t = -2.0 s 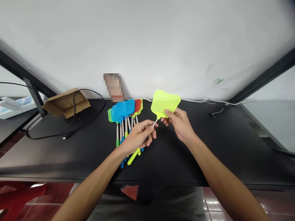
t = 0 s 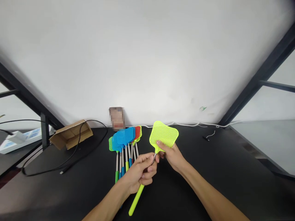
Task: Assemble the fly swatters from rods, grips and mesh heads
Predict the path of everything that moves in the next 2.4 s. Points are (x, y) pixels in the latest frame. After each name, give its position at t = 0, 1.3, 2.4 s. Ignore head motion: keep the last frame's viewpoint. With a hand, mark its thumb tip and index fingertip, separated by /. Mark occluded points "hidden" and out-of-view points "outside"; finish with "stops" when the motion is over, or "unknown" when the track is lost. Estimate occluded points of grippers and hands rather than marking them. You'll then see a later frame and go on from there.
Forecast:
neon yellow mesh swatter head: (164, 136) (135, 124) (129, 136)
metal rod with neon yellow grip: (143, 183) (138, 162) (142, 167)
left hand: (156, 155)/(157, 162) (137, 139)/(133, 144) (120, 132)/(122, 135)
right hand: (156, 141)/(159, 146) (137, 164)/(138, 169) (140, 166)/(149, 174)

